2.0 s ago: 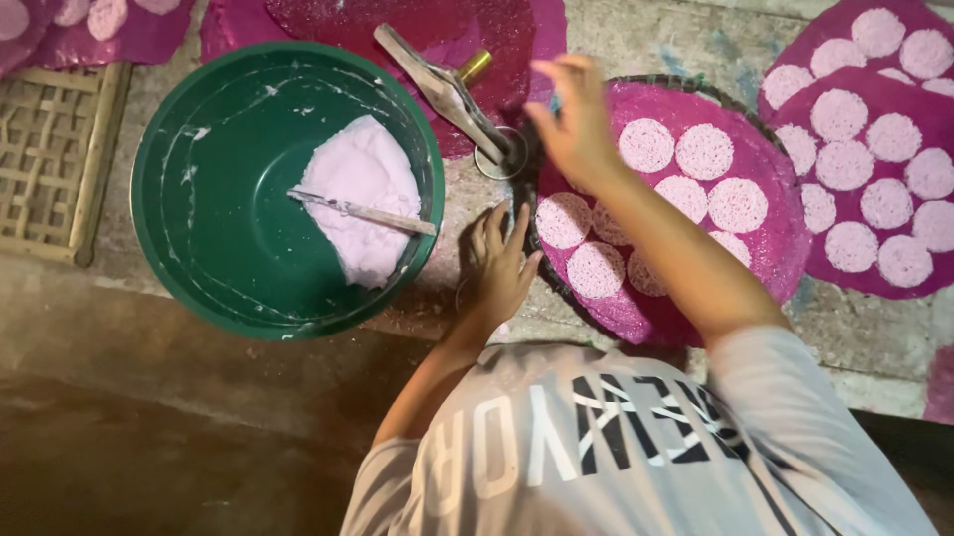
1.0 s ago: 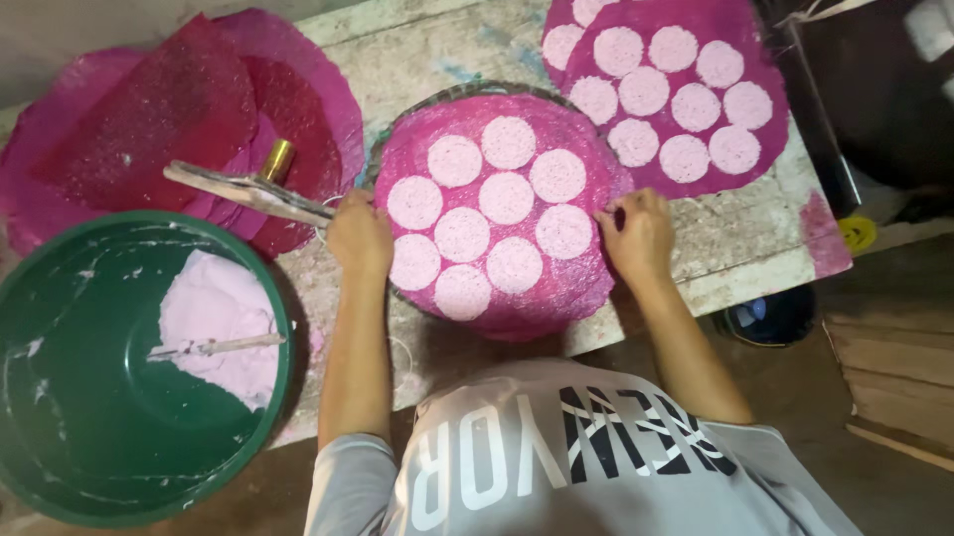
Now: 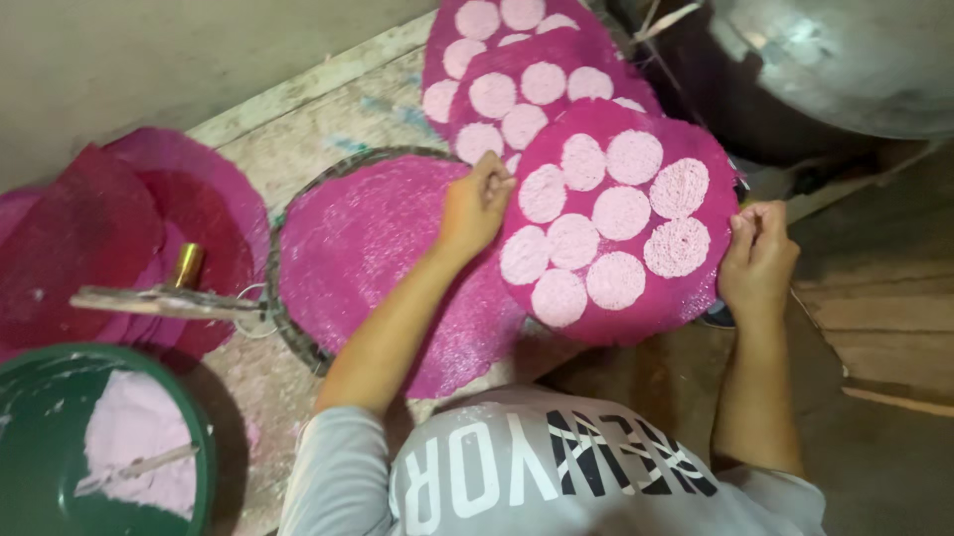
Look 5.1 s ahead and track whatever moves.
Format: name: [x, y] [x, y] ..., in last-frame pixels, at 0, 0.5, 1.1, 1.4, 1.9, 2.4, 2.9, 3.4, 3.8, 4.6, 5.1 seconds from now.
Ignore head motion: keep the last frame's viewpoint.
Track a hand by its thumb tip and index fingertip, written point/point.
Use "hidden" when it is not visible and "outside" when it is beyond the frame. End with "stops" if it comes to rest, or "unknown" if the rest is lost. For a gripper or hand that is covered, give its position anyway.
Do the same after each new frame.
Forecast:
wooden dough press with brass nozzle: [176, 298] [176, 298] [176, 298] [176, 298] [161, 293] [148, 244] outside outside outside outside outside
dough-covered spatula: [139, 467] [139, 467] [139, 467] [139, 467] [139, 467] [139, 467] [139, 467] [139, 467] [139, 467] [100, 488] outside
pink mat with ten dough discs: [617, 223] [609, 206] [560, 229] stops
round pink mesh mat: [395, 271] [395, 271] [377, 266] [374, 253] [357, 256] stops
white ring mold: [314, 440] [314, 440] [314, 440] [314, 440] [317, 402] [342, 324] [343, 342] stops
left hand: [511, 180]/[500, 177] [445, 158]/[443, 150] [279, 402]/[254, 397] [284, 448]/[260, 439] [298, 415]/[293, 411] [306, 349]/[253, 331] outside/[334, 500] outside outside outside outside
right hand: [740, 214]/[747, 216] [675, 237]/[677, 231] [481, 226]/[479, 218] [456, 203]/[449, 191] [188, 310]/[168, 286] [170, 288]/[182, 252] [358, 527]/[312, 484] outside outside [115, 480]/[87, 506] outside

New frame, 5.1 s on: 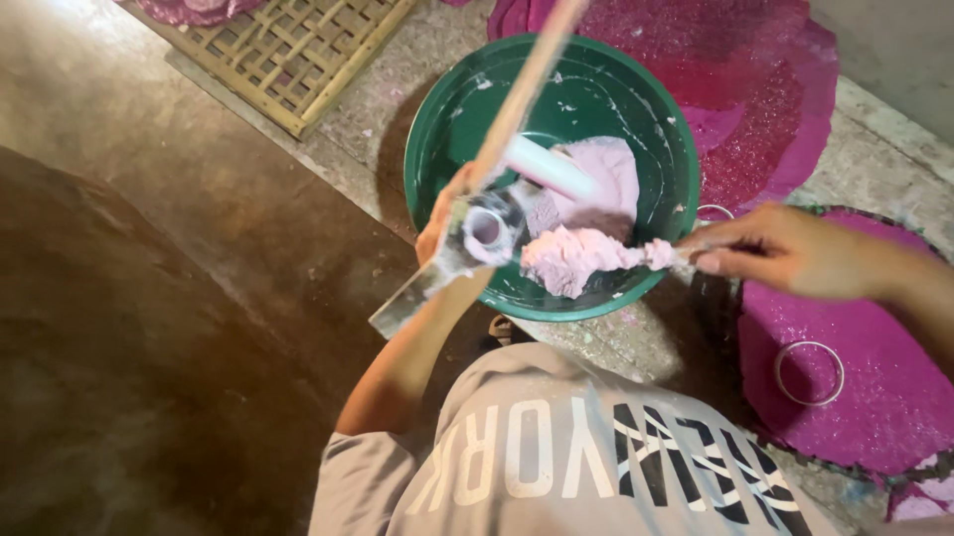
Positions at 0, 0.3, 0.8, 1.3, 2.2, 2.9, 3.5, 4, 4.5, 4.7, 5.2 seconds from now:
wooden dough press with brass nozzle: [486, 205] [530, 222] [525, 219] [530, 221] [498, 160] [619, 197] [778, 391] outside [896, 366] [870, 351] [874, 346]
dough-covered spatula: [641, 256] [593, 233] [639, 232] [622, 247] [581, 213] [594, 218] stops
left hand: [508, 217]/[485, 168] [571, 244]/[552, 198] [551, 241]/[549, 199] [550, 239]/[547, 170] [519, 171]/[510, 123] [620, 269]/[637, 241] [780, 414]/[787, 374] outside [830, 246]/[848, 248] [801, 230]/[821, 240] [805, 234]/[824, 246]
right hand: [694, 267]/[659, 251] [613, 251]/[601, 230] [709, 253]/[684, 233] [688, 272]/[679, 256] [620, 250]/[601, 217] [765, 227]/[777, 132] [895, 454]/outside outside/[940, 435] outside/[909, 458] [943, 395]/[890, 442] [939, 386]/[914, 433]

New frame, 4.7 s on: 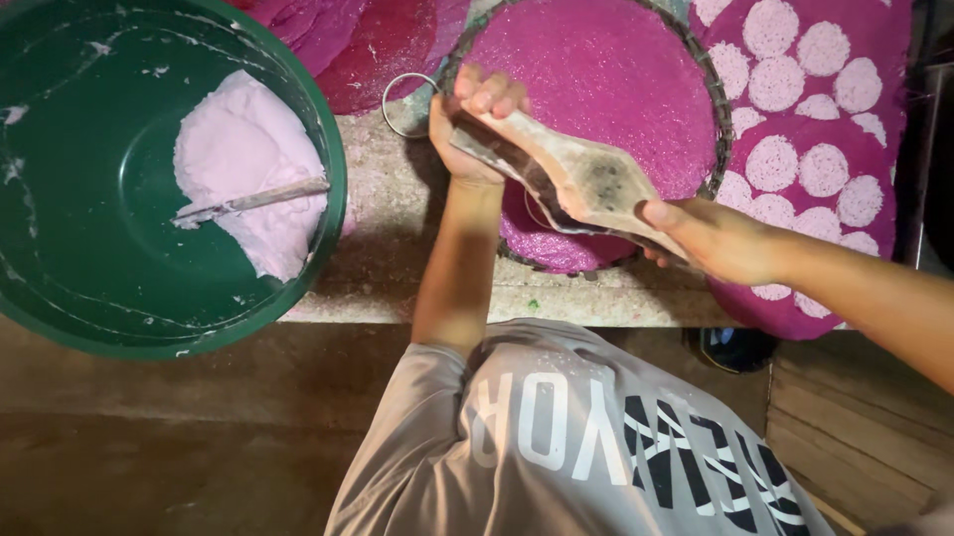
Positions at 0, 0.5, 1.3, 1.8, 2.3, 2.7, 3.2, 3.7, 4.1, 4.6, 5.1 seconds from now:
wooden dough press with brass nozzle: [584, 185] [589, 171] [582, 160] [607, 158] [778, 188] [762, 184] [580, 143] [554, 141] [532, 120] [551, 112] [541, 110]
white ring mold: [555, 203] [555, 203] [555, 203] [555, 203] [578, 198] [542, 144] [544, 156] stops
left hand: [437, 102]/[462, 103] [460, 91]/[483, 95] [471, 73]/[487, 77] [502, 63]/[546, 58] [563, 238]/[579, 134] [538, 190]/[530, 80] [417, 36]/[464, 55] [423, 68]/[440, 84] [400, 32]/[416, 53] [424, 35]/[440, 51] [403, 15]/[448, 18]
right hand: [650, 202]/[647, 254] [646, 194]/[658, 237] [638, 188]/[638, 227] [660, 208]/[632, 207] [811, 271]/[747, 209] [802, 264]/[728, 222] [634, 155]/[635, 209] [597, 149]/[613, 187] [573, 132]/[585, 152] [599, 118]/[618, 161] [591, 134]/[587, 142]

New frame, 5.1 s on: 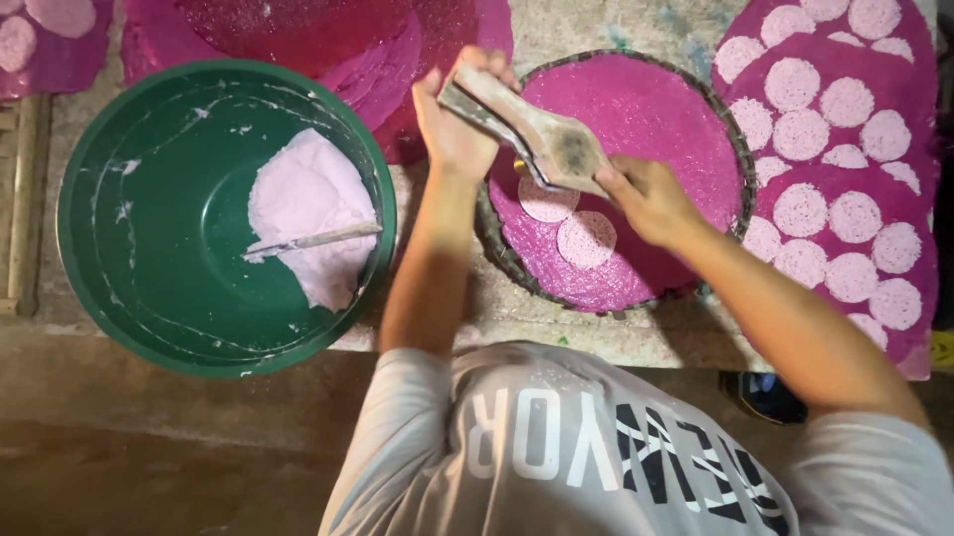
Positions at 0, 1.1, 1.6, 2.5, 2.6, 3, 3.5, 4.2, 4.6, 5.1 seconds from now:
wooden dough press with brass nozzle: [558, 149] [635, 355] [583, 495] [125, 335] [127, 347] [131, 355] [28, 379] [170, 283] [150, 251] [197, 257]
dough-covered spatula: [313, 241] [313, 241] [313, 241] [289, 256] [336, 269] [359, 297] [293, 292] [238, 301] [299, 287] [350, 262]
left hand: [441, 75]/[476, 76] [665, 363]/[667, 347] [538, 455]/[544, 420] [162, 335]/[126, 330] [163, 339]/[113, 334] [171, 333]/[81, 326] [54, 376]/outside [214, 295]/[186, 262] [197, 268]/[131, 234] [198, 254]/[131, 198]
right hand: [602, 169]/[603, 178] [729, 400]/[773, 331] [688, 484]/[665, 421] [308, 271]/[299, 257] [331, 289]/[337, 272] [374, 313]/[357, 308] [296, 319]/[280, 304] [291, 335]/[232, 307] [337, 317]/[297, 289] [358, 285]/[353, 263]

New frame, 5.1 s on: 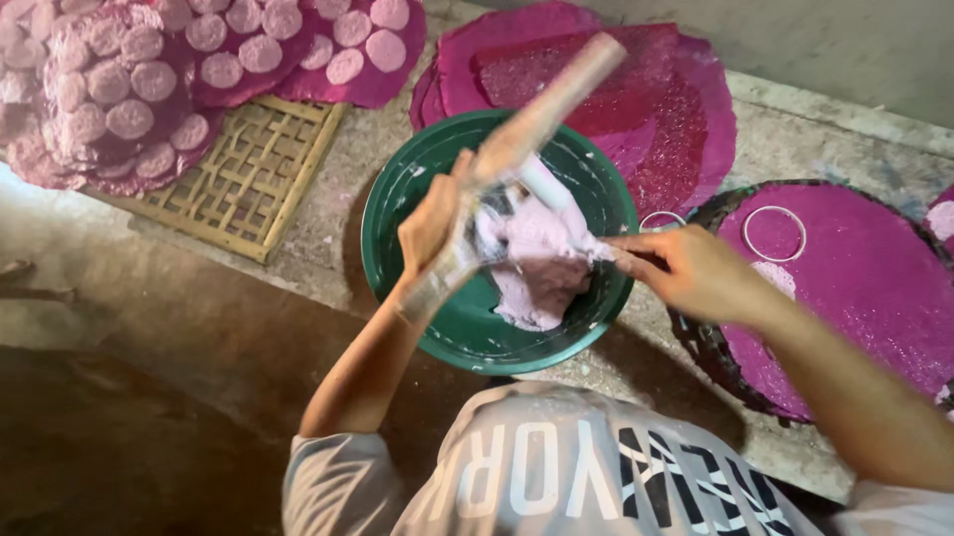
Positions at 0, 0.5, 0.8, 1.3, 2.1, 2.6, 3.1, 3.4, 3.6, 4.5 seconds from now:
wooden dough press with brass nozzle: [484, 201] [493, 215] [522, 229] [492, 181] [460, 163] [481, 136] [455, 127] [561, 213] [624, 251] [876, 331]
dough-covered spatula: [589, 246] [597, 242] [576, 249] [523, 189] [594, 125] [564, 169] [546, 197] [521, 193] stops
left hand: [483, 200]/[471, 142] [514, 243]/[508, 187] [543, 258]/[541, 196] [494, 196]/[466, 135] [453, 221]/[458, 181] [496, 199]/[499, 157] [487, 188]/[484, 177] [545, 277]/[563, 250] [580, 305]/[605, 274] [775, 291]/[806, 257]
right hand: [610, 258]/[600, 243] [656, 271]/[625, 239] [569, 270]/[570, 259] [567, 247]/[547, 194] [636, 156]/[619, 120] [580, 189]/[572, 154] [562, 206]/[555, 182] [629, 207]/[647, 128] [752, 193]/[688, 147] [930, 454]/[862, 373]

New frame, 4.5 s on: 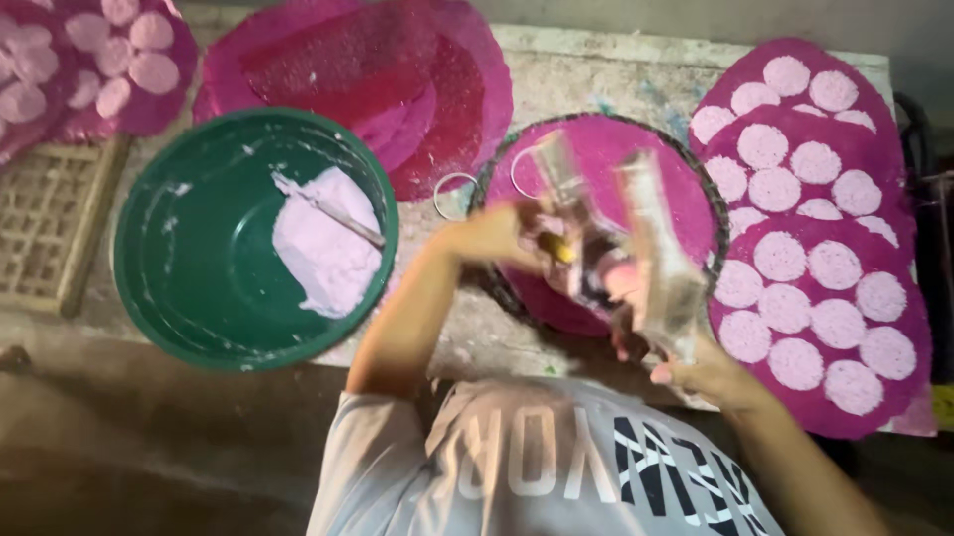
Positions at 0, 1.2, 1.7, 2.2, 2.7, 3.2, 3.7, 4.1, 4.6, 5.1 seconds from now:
wooden dough press with brass nozzle: [619, 275] [650, 254] [582, 261] [542, 217] [543, 212] [519, 211] [533, 206] [558, 221] [733, 267] [747, 279]
white ring mold: [538, 171] [520, 234] [517, 242] [517, 242] [517, 242] [517, 242] [517, 242] [517, 242] [528, 241] [529, 233]
left hand: [541, 259]/[563, 220] [517, 272]/[504, 190] [478, 178]/[504, 156] [434, 150]/[452, 153] [452, 152]/[470, 155] [435, 141]/[446, 148] [445, 133]/[456, 137] [489, 159]/[502, 156] [530, 243]/[534, 229] [528, 264]/[531, 192]
right hand: [657, 380]/[620, 315] [635, 333]/[621, 295] [654, 295]/[620, 333] [591, 237]/[597, 292] [584, 231]/[600, 279] [560, 236]/[568, 284] [575, 229]/[582, 273] [582, 259]/[583, 268] [745, 338]/[708, 278] [764, 346]/[722, 287]

